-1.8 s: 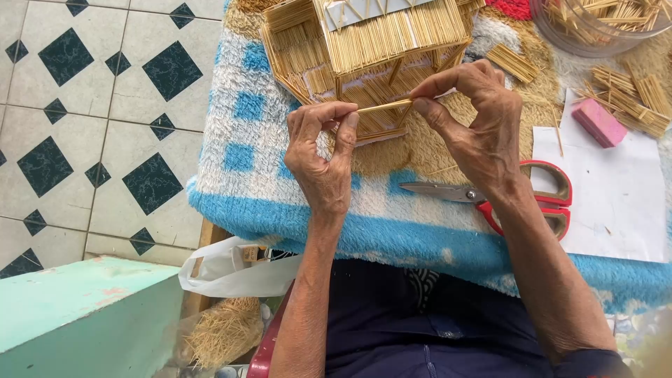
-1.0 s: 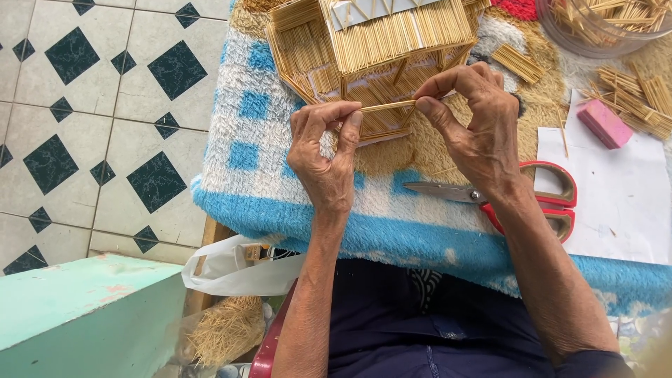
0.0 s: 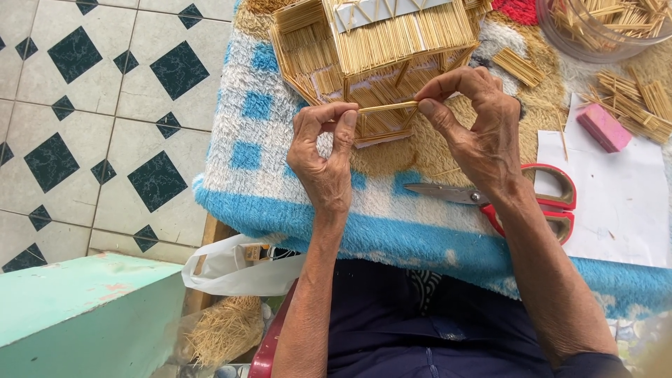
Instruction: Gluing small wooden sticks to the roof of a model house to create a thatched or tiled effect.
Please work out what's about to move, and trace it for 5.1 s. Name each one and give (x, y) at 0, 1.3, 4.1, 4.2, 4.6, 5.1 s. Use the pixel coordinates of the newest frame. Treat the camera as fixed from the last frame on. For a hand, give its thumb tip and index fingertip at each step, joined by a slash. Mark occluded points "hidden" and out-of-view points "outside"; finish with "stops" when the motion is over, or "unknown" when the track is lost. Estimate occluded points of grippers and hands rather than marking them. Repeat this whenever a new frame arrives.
short strip of joined wooden sticks: (387, 107) (382, 107) (463, 148) stops
right hand: (420, 102)/(423, 99) (401, 102)/(415, 93) outside outside outside outside

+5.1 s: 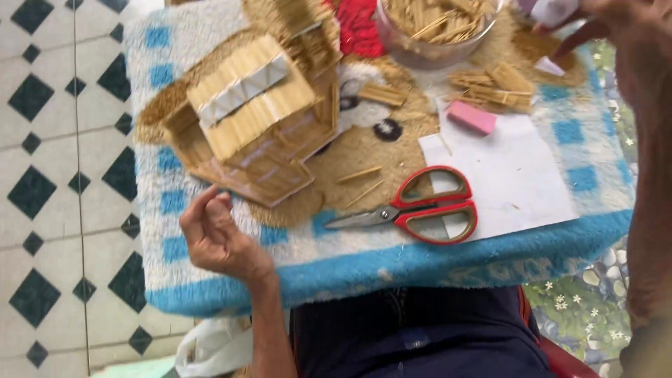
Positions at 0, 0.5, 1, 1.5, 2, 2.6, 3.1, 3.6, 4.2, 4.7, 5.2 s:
short strip of joined wooden sticks: (359, 174) (359, 174) (359, 174) (359, 174) (366, 169) (354, 217) (351, 222) (318, 217) (319, 227) stops
small white glue bottle: (553, 12) (350, 211) (362, 205) (401, 143) (429, 142) (398, 175) (392, 175) (350, 163) (315, 175) (300, 183) (303, 181)
left hand: (208, 202)/(213, 191) (349, 226)/(335, 201) (354, 222)/(342, 204) (324, 202)/(319, 192) (360, 174)/(356, 175) (345, 227)/(346, 208) (338, 234)/(339, 212) (301, 230)/(304, 213) (300, 241)/(302, 223) stops
right hand: (556, 16)/outside (364, 224)/(359, 209) (379, 210)/(378, 196) (413, 145)/(415, 133) (445, 140)/(443, 133) (409, 169)/(417, 150) (402, 170)/(411, 152) (355, 158)/(362, 142) (315, 168)/(325, 145) (293, 178)/(306, 156) (297, 179)/(309, 155)

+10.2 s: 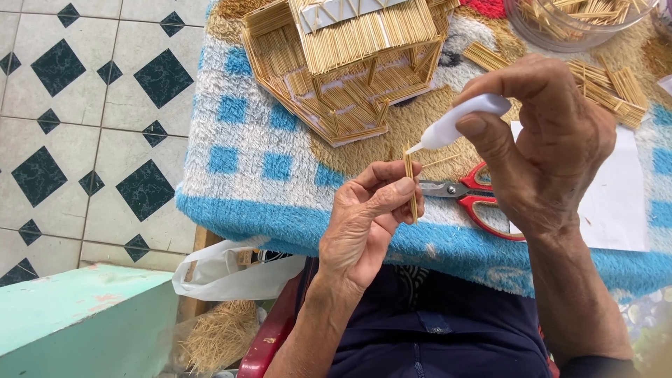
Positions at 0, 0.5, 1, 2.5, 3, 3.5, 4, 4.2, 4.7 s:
short strip of joined wooden sticks: (411, 186) (412, 186) (413, 186) (410, 185) (411, 184) (411, 185) (410, 186) (408, 184) (392, 176)
small white glue bottle: (460, 121) (465, 118) (468, 118) (467, 122) (466, 120) (469, 121) (467, 121) (474, 113) (462, 111)
left hand: (410, 184)/(417, 171) (411, 183)/(418, 169) (411, 184)/(419, 170) (410, 183)/(417, 171) (412, 184)/(411, 172) (413, 186)/(414, 171) (411, 186)/(411, 172) (409, 186)/(408, 173) (393, 182)/(385, 171)
right hand: (460, 111)/(478, 94) (469, 108)/(487, 90) (474, 109)/(490, 90) (475, 115)/(491, 93) (471, 111)/(489, 93) (479, 115)/(496, 93) (478, 113)/(490, 93) (490, 102)/(498, 86) (489, 91)/(479, 98)

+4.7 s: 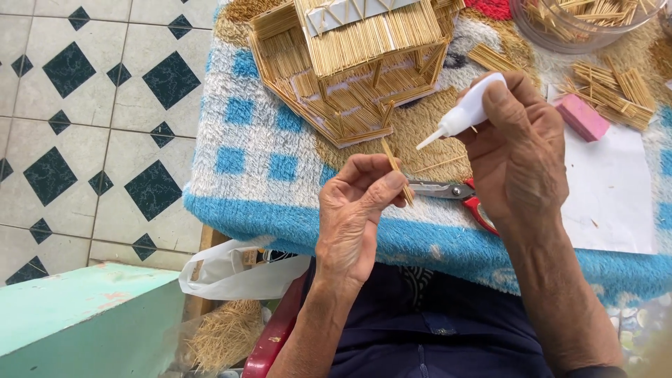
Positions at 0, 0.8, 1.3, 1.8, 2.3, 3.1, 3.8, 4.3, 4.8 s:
short strip of joined wooden sticks: (397, 172) (374, 160) (377, 161) (378, 162) (376, 164) (381, 168) (426, 171) (392, 121) (389, 90)
small white glue bottle: (467, 108) (456, 157) (462, 161) (463, 158) (460, 156) outside hidden hidden hidden
left hand: (399, 178)/(390, 167) (376, 167)/(369, 153) (381, 170)/(372, 155) (381, 171)/(372, 156) (378, 172)/(371, 157) (381, 177)/(373, 160) (427, 176)/(419, 162) (397, 122)/(388, 116) (378, 90)/(378, 89)
right hand: (493, 88)/(483, 95) (469, 150)/(483, 130) (476, 152)/(488, 134) (477, 149)/(492, 131) (476, 143)/(483, 127) outside outside (441, 126)/(454, 54) (425, 114)/(427, 97)

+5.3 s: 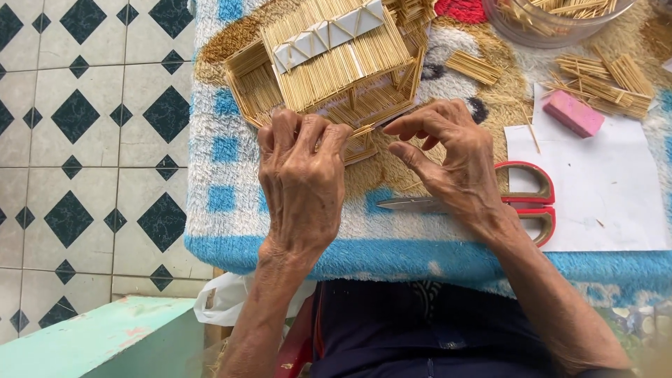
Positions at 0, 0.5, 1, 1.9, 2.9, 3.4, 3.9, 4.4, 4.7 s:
short strip of joined wooden sticks: (357, 132) (357, 131) (353, 129) (331, 130) (328, 139) stops
left hand: (341, 131)/(344, 132) (341, 129)/(342, 133) (343, 128)/(341, 125) (317, 134)/(289, 108) (312, 153)/(301, 143) (307, 154)/(296, 143) (312, 153)/(303, 144) (313, 151)/(305, 152) (312, 150)/(305, 152)
right hand: (388, 145)/(388, 133) (380, 137)/(383, 116) (350, 145)/(347, 116) (343, 127)/(346, 118) (341, 131)/(339, 129) (338, 132)/(341, 131) stops

